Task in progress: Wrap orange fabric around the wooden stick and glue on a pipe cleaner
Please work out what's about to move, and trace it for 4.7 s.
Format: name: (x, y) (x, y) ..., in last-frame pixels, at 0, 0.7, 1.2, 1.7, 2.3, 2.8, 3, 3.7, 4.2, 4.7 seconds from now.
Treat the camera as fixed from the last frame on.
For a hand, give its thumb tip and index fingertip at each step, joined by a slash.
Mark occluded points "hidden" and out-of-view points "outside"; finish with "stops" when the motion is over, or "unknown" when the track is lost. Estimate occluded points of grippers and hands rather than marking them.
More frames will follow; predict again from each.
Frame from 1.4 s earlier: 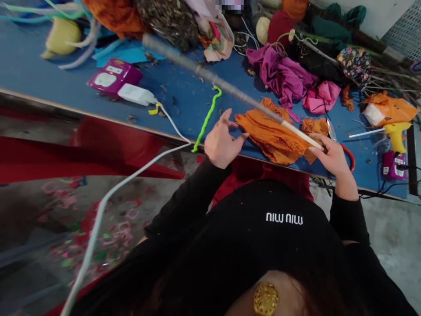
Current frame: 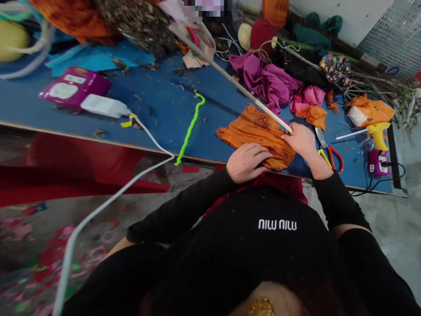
long wooden stick: (232, 79) (299, 65) (176, 155) (158, 156) (275, 70) (275, 88) stops
large orange patterned fabric: (260, 136) (266, 135) (271, 138) (273, 139) (269, 138) stops
red and yellow scissors: (327, 151) (327, 151) (327, 151) (327, 151) (327, 151) (328, 152) (329, 154) (330, 174) (320, 173) (328, 168)
left hand: (267, 164)/(271, 156) (272, 152)/(280, 147) (278, 148)/(288, 132) (278, 142)/(287, 123) (247, 156)/(249, 150) (288, 143)/(292, 143) (292, 147)/(294, 144) (293, 145)/(293, 145) (295, 140)/(293, 141) (295, 140)/(293, 141)
right hand: (282, 136)/(287, 135) (312, 128)/(310, 127) (287, 168)/(277, 157) (289, 172)/(279, 160) (319, 118)/(318, 114) (324, 166)/(329, 152) (325, 165)/(331, 148) (318, 189)/(314, 170) (300, 181)/(304, 167) unknown

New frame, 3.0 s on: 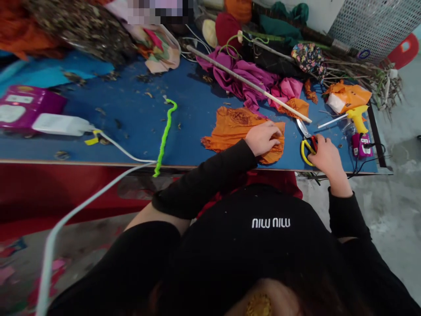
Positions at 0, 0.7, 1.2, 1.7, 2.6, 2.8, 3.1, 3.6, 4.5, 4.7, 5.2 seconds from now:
red and yellow scissors: (307, 142) (302, 160) (297, 161) (307, 156) (321, 148) stops
yellow hot glue gun: (357, 117) (357, 117) (357, 117) (357, 117) (357, 117) (359, 116) (358, 114) (343, 116) (297, 125) (330, 123) (361, 147)
left hand: (277, 141)/(279, 138) (278, 139)/(278, 139) (278, 135)/(278, 135) (278, 134)/(277, 135) (272, 164)/(273, 145) (272, 172)/(275, 147) (276, 173)/(278, 145) (266, 173)/(266, 150) (248, 167)/(248, 151) (246, 120)/(254, 114) (261, 94)/(256, 94)
right hand: (313, 154)/(316, 137) (304, 178)/(301, 161) (287, 173)/(292, 159) unknown

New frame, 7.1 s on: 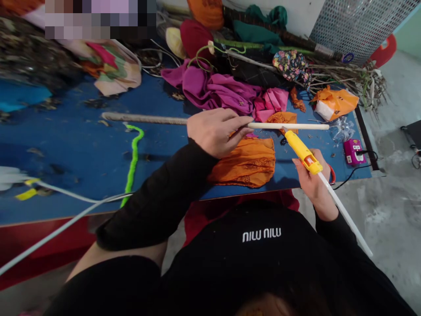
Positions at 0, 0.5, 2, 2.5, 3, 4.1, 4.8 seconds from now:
long wooden stick: (216, 123) (215, 123) (213, 124) (212, 125) stops
yellow hot glue gun: (303, 152) (306, 153) (321, 153) (330, 153) (337, 151) (337, 152) (316, 158)
right hand: (294, 157)/(301, 157) (296, 158)/(303, 158) (311, 157)/(316, 162) (320, 156)/(324, 162) (326, 153)/(329, 159) (327, 154)/(328, 161) (308, 162)/(310, 161)

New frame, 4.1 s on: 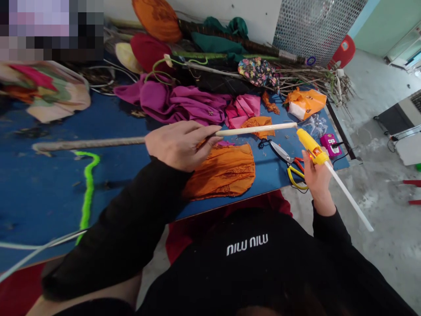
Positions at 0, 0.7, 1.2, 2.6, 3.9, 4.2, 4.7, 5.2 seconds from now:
yellow hot glue gun: (312, 147) (292, 156) (281, 157) (314, 156) (305, 156) (310, 156) (320, 155) (306, 160)
left hand: (219, 134)/(219, 126) (223, 136)/(220, 132) (219, 139)/(221, 135) (217, 139)/(216, 133) (220, 135)/(217, 135) (218, 135)/(216, 134) (223, 136)/(219, 134) (229, 139)/(223, 137)
right hand: (303, 151)/(306, 157) (285, 161)/(288, 159) (273, 164)/(282, 162) (303, 160)/(307, 161) (297, 160)/(303, 166) (301, 161)/(308, 168) (309, 159)/(311, 159) (299, 165)/(299, 163)

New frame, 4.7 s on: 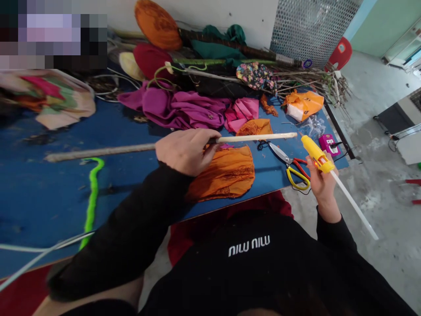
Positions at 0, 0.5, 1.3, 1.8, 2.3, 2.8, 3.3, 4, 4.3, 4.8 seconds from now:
long wooden stick: (173, 145) (172, 143) (165, 143) (160, 142) (157, 142) (164, 138) (151, 147) (117, 174) (121, 174) (127, 171)
yellow hot glue gun: (318, 155) (304, 160) (283, 162) (291, 161) (309, 154) (323, 150) (318, 122) stops
left hand: (221, 138)/(218, 137) (228, 142)/(222, 140) (225, 139)/(221, 140) (225, 139)/(221, 140) (225, 141)/(220, 139) (219, 136)/(218, 130) (200, 138)/(200, 136) (172, 162)/(175, 162) (169, 165)/(171, 167) (170, 164)/(172, 166)
right hand: (307, 159)/(310, 160) (297, 165)/(298, 164) (277, 167)/(284, 170) (285, 166)/(290, 171) unknown

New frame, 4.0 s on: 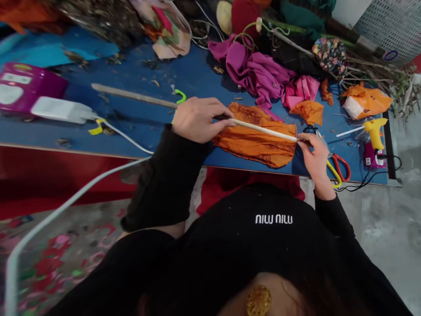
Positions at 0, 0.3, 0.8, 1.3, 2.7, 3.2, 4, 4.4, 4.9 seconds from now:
long wooden stick: (195, 111) (197, 113) (201, 112) (201, 111) (173, 107) (178, 112) stops
left hand: (234, 117)/(233, 119) (230, 119)/(228, 122) (231, 119)/(229, 121) (230, 118)/(228, 119) (212, 112)/(207, 116) (213, 116)/(209, 117) (230, 122)/(236, 125) (243, 115)/(240, 108) (246, 119)/(243, 117)
right hand: (300, 141)/(296, 138) (294, 143)/(291, 143) (292, 143)/(289, 145) (293, 143)/(291, 140) (290, 149)/(292, 139) (285, 140)/(282, 136) (284, 131)/(280, 130) (276, 124)/(275, 119) (275, 124)/(273, 117)

